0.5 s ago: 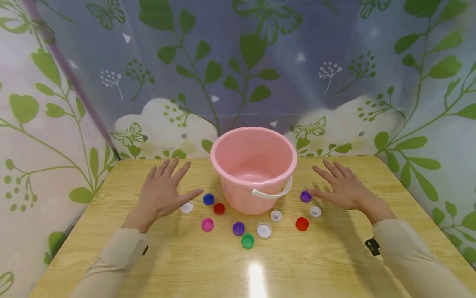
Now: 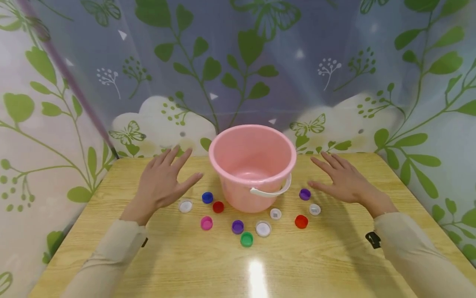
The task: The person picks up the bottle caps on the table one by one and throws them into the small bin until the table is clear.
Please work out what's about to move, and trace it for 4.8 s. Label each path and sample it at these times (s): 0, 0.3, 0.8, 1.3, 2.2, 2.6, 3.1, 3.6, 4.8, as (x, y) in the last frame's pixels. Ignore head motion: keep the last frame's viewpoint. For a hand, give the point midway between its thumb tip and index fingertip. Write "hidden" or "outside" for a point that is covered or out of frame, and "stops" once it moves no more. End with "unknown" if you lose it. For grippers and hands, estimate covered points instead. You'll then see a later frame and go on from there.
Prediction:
purple bottle cap: (305, 195) (305, 195) (305, 195) (305, 195) (305, 195) (305, 195) (305, 195) (305, 194) (311, 182)
left hand: (198, 162) (201, 155) (206, 146) (209, 143) (218, 150) stops
right hand: (308, 169) (306, 165) (305, 157) (300, 158) (300, 162) (300, 167) (300, 184) (298, 194) (305, 182)

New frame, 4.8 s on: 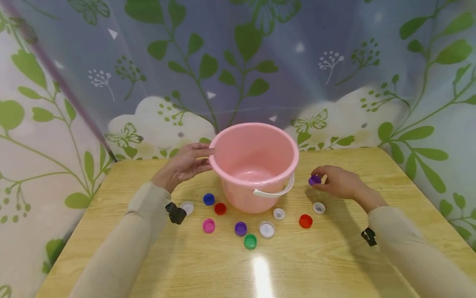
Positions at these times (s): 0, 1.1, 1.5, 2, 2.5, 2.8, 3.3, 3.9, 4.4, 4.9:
purple bottle cap: (315, 180) (295, 132) (280, 135) (261, 145) (256, 152) (255, 154) (255, 161) hidden hidden hidden
right hand: (307, 181) (289, 136) (275, 138) (257, 149) (251, 156) (251, 159) (252, 164) (254, 155) (283, 136) (317, 150)

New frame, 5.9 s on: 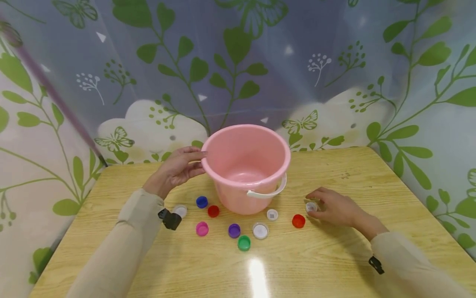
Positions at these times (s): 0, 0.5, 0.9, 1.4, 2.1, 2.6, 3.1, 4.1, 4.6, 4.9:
small white bottle cap: (312, 207) (312, 207) (312, 207) (312, 207) (314, 201) (321, 180) (314, 157) (276, 146) (256, 153) (254, 157)
right hand: (304, 202) (304, 205) (304, 206) (304, 205) (307, 200) (312, 179) (304, 157) (270, 147) (250, 155) (249, 158)

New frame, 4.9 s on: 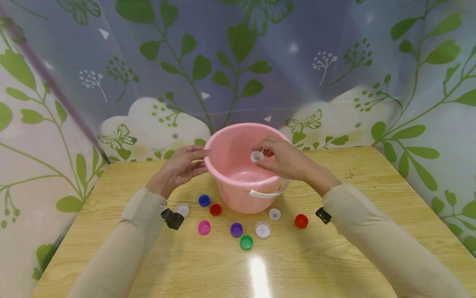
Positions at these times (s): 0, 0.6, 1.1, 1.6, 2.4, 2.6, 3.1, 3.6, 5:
red bottle cap: (301, 221) (301, 221) (301, 221) (301, 221) (301, 221) (301, 221) (301, 221) (300, 219) (314, 188)
right hand: (252, 157) (253, 161) (252, 162) (254, 158) (261, 148) (280, 146) (305, 192) (293, 218) (307, 188)

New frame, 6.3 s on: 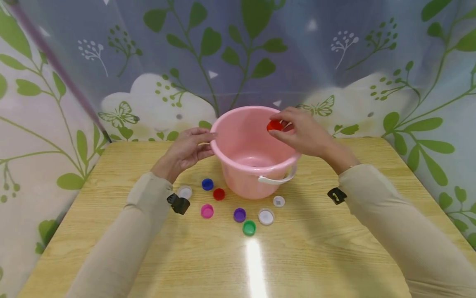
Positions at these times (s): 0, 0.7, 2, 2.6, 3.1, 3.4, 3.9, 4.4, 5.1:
small white bottle cap: (279, 201) (279, 201) (279, 201) (279, 201) (279, 201) (282, 203) (283, 203) (304, 191) (328, 130)
right hand: (269, 129) (265, 137) (314, 133) (288, 192) (274, 200) (274, 201) (276, 202) (297, 191) (317, 131)

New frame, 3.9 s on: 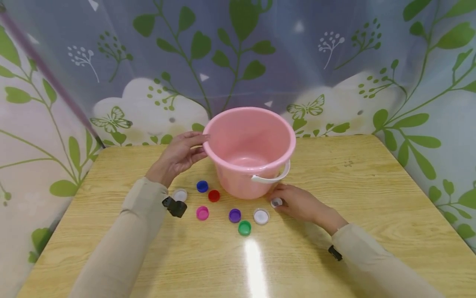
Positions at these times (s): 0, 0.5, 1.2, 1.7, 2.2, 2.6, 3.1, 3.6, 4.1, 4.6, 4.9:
small white bottle cap: (277, 202) (296, 190) (316, 129) (292, 114) (269, 118) (260, 122) (257, 127) (258, 128) (247, 163) stops
right hand: (270, 201) (290, 190) (307, 131) (286, 117) (264, 121) (257, 126) (253, 130) (253, 131) (256, 124) (258, 138) (264, 159)

